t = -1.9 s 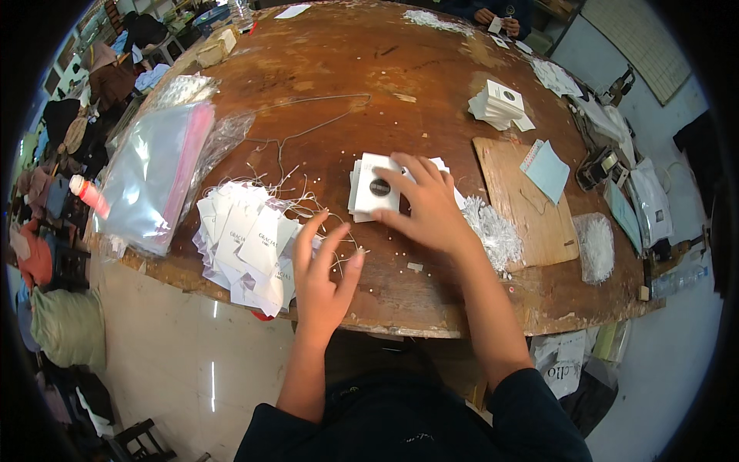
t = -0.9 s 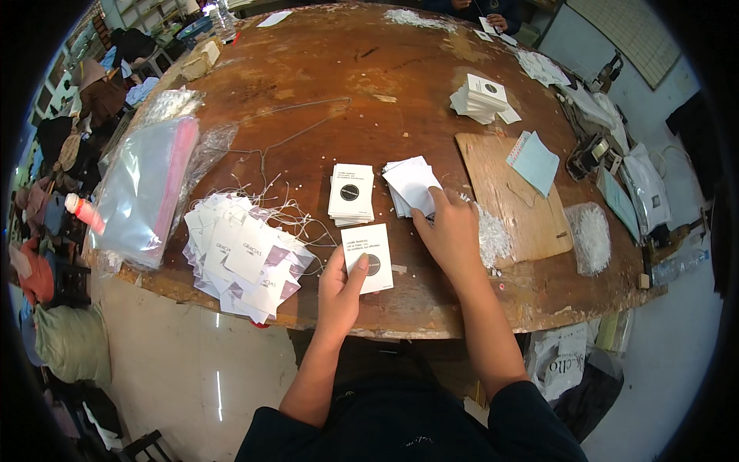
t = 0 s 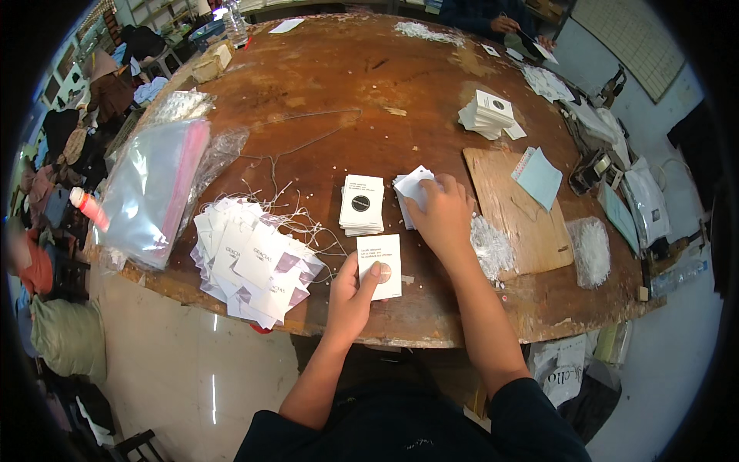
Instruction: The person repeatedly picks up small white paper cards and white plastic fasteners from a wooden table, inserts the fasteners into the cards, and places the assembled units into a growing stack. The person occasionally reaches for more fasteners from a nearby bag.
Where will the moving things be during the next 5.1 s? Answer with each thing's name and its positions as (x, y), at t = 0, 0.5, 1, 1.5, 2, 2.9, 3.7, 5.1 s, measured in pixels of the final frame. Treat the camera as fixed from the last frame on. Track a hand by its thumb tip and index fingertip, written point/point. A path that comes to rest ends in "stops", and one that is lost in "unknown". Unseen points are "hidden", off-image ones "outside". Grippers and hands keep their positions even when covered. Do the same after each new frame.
cream printed card with black circle: (380, 266) (370, 243) (365, 255) (372, 251) (372, 249) (372, 252) (371, 252) (414, 272)
white card with purple pattern: (416, 188) (380, 262) (392, 276) (396, 277) (397, 276) (398, 280) (397, 281) (413, 297)
left hand: (378, 263)/(381, 255) (347, 262)/(369, 245) (365, 262)/(379, 255) (372, 264)/(372, 241) (369, 264)/(373, 244) (360, 265)/(370, 251) (358, 264)/(372, 248) (397, 286)/(391, 272)
right hand: (411, 199)/(426, 183) (370, 287)/(385, 249) (396, 250)/(392, 251) (405, 252)/(405, 254) (401, 253)/(402, 254) (402, 252)/(404, 260) (401, 254)/(404, 260) (528, 217)/(524, 212)

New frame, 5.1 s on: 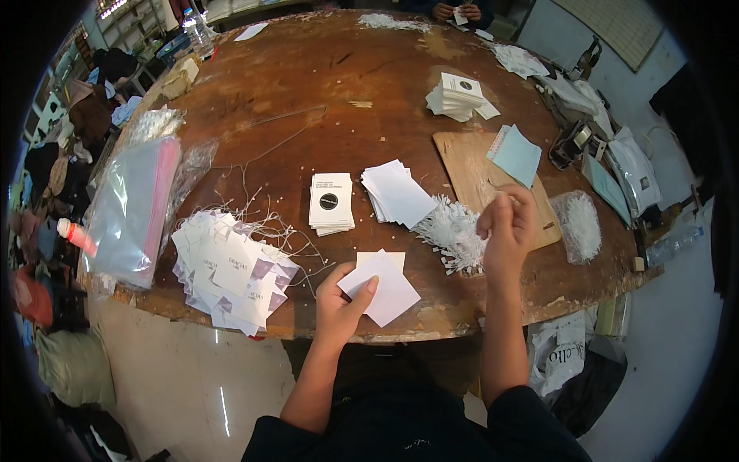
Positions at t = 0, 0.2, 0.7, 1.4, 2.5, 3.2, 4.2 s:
cream printed card with black circle: (390, 261) (388, 261) (393, 256) (354, 247) (358, 252) (371, 253) (249, 241)
white card with purple pattern: (380, 289) (379, 289) (391, 288) (367, 272) (360, 271) (344, 253) (278, 265)
white string fastener: (499, 196) (479, 194) (384, 240) (398, 250) (375, 244) (391, 247) hidden
left hand: (373, 277)/(367, 264) (372, 281)/(366, 266) (374, 276)/(376, 259) (361, 266)/(354, 255) (367, 271)/(356, 262) (371, 280)/(384, 268) (295, 263)/(270, 245)
right hand: (504, 193)/(499, 189) (488, 188)/(483, 185) (387, 269)/(379, 256) (390, 252)/(390, 250) (379, 249)/(382, 249) (390, 252)/(383, 252) (337, 221)/(345, 181)

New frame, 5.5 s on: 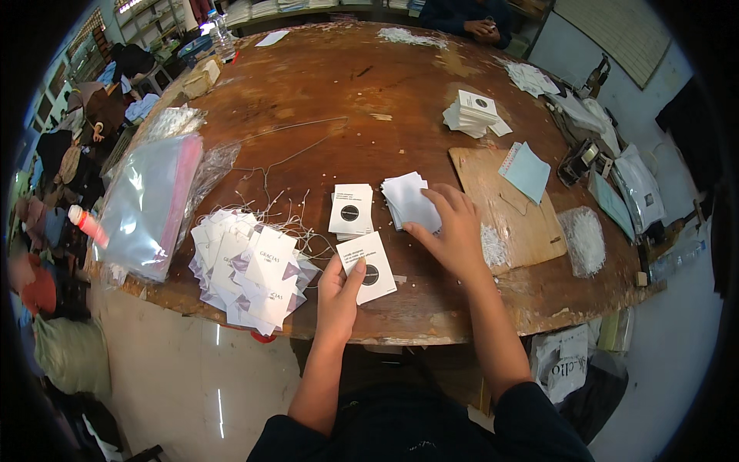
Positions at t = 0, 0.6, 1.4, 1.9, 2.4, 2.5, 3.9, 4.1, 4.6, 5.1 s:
cream printed card with black circle: (366, 267) (371, 268) (360, 241) (367, 248) (375, 247) (376, 246) (398, 259) (402, 262) (405, 265) (397, 267)
white card with purple pattern: (413, 202) (416, 202) (369, 269) (380, 277) (380, 278) (381, 278) (383, 283) (384, 285) (385, 288) (383, 294)
white string fastener: hidden hidden hidden hidden hidden hidden (497, 229) (519, 224) (469, 226) (411, 253)
left hand: (362, 260)/(364, 244) (359, 264)/(364, 247) (356, 264)/(364, 253) (365, 271)/(374, 256) (366, 270)/(378, 261) (366, 270)/(379, 260) (373, 273)/(378, 266) (378, 277)/(380, 266) (381, 281)/(385, 269) (372, 281)/(381, 265)
right hand: (406, 236)/(420, 201) (421, 237)/(434, 211) (369, 319)/(381, 279) (398, 245)/(391, 250) (392, 249)/(387, 256) (392, 250)/(387, 256) (495, 225)/(494, 231) (515, 215)/(510, 218) (465, 228)/(462, 231) (410, 255)/(401, 246)

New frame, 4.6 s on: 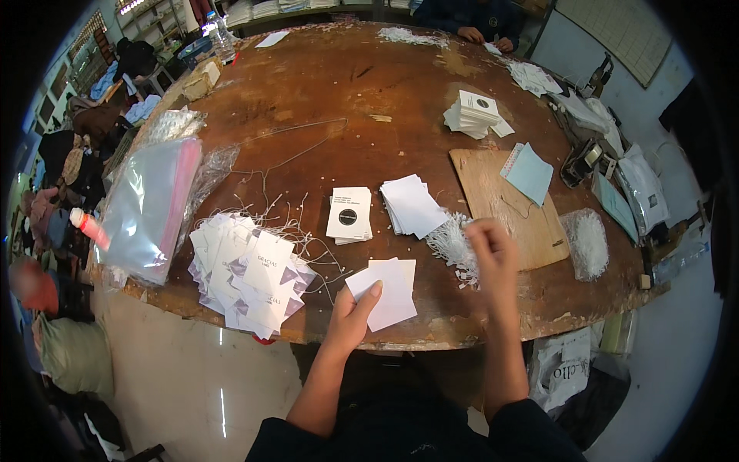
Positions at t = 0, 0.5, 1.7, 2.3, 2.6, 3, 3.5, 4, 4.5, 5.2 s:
cream printed card with black circle: (403, 270) (395, 272) (396, 276) (387, 263) (383, 255) (396, 257) (398, 258) (398, 258) (386, 254) (382, 270)
white card with purple pattern: (382, 295) (380, 300) (382, 303) (379, 294) (370, 282) (379, 290) (378, 289) (378, 291) (370, 287) (377, 288)
white string fastener: (469, 230) (410, 258) (403, 235) (389, 245) (422, 252) (397, 253) (395, 260) (393, 268) (391, 275) (394, 259)
left hand: (379, 285)/(384, 274) (369, 286)/(380, 269) (374, 288)/(388, 269) (365, 278)/(376, 261) (359, 270)/(362, 258) (373, 279)/(378, 263) (371, 280)/(375, 261) (370, 281)/(377, 269) (362, 276)/(369, 266) (380, 287)/(374, 267)
right hand: (464, 232)/(462, 235) (408, 260)/(399, 250) (417, 254)/(405, 231) (397, 278)/(393, 256) (461, 241)/(457, 257) (395, 263)/(395, 262) stops

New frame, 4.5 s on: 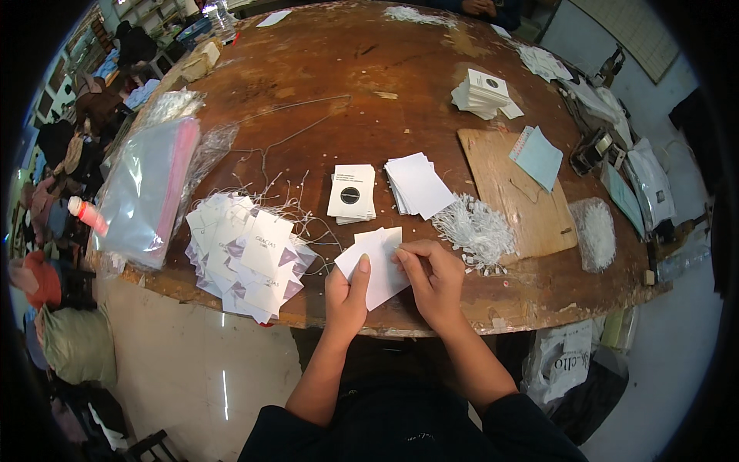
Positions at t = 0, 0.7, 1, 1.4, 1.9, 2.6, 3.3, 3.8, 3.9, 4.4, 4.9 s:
cream printed card with black circle: (390, 236) (386, 252) (384, 251) (380, 247) (331, 257) (255, 213) (261, 226) stops
white card with purple pattern: (373, 269) (380, 271) (378, 270) (348, 247) (319, 268) (277, 225) hidden hidden hidden hidden hidden
white string fastener: (395, 258) (398, 241) (401, 239) (399, 240) (372, 229) hidden hidden hidden hidden hidden hidden
pile of strung white and purple tags: (246, 254) (246, 254) (246, 254) (246, 254) (246, 254) (232, 228) stops
left hand: (364, 258)/(372, 247) (383, 270)/(377, 249) (383, 272)/(375, 251) (382, 269)/(389, 260) (335, 278)/(338, 276) (279, 238)/(264, 208) (373, 211)/(339, 192) (354, 204)/(329, 188) (353, 203)/(328, 186) (359, 201)/(335, 179) (352, 203)/(334, 178)
right hand: (401, 251)/(403, 248) (400, 246)/(404, 244) (398, 247)/(404, 246) (401, 247)/(396, 251) (393, 213)/(388, 223) (383, 242)/(387, 237) (416, 218)/(435, 196) (421, 214)/(435, 198) (420, 214)/(434, 196) (416, 215)/(433, 197) (413, 214)/(433, 190)

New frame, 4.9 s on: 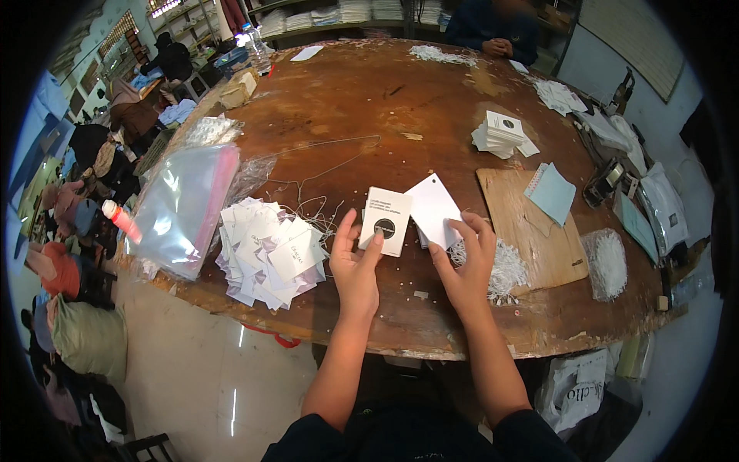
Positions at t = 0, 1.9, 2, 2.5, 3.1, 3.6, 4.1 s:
cream printed card with black circle: (385, 222) (428, 248) (426, 249) (424, 255) stops
white card with purple pattern: (434, 211) (407, 272) (406, 273) (406, 279) stops
white string fastener: hidden hidden hidden (490, 241) (515, 232) (562, 239) (579, 249)
left hand: (379, 236)/(364, 213) (408, 268)/(410, 259) (406, 270)/(406, 259) (406, 274)/(408, 268) unknown
right hand: (433, 248)/(451, 226) (422, 256)/(416, 259) (423, 256)/(420, 258) (491, 241)/(498, 242) (521, 231)/(520, 226) (567, 242)/(562, 237) (567, 251)/(563, 243)

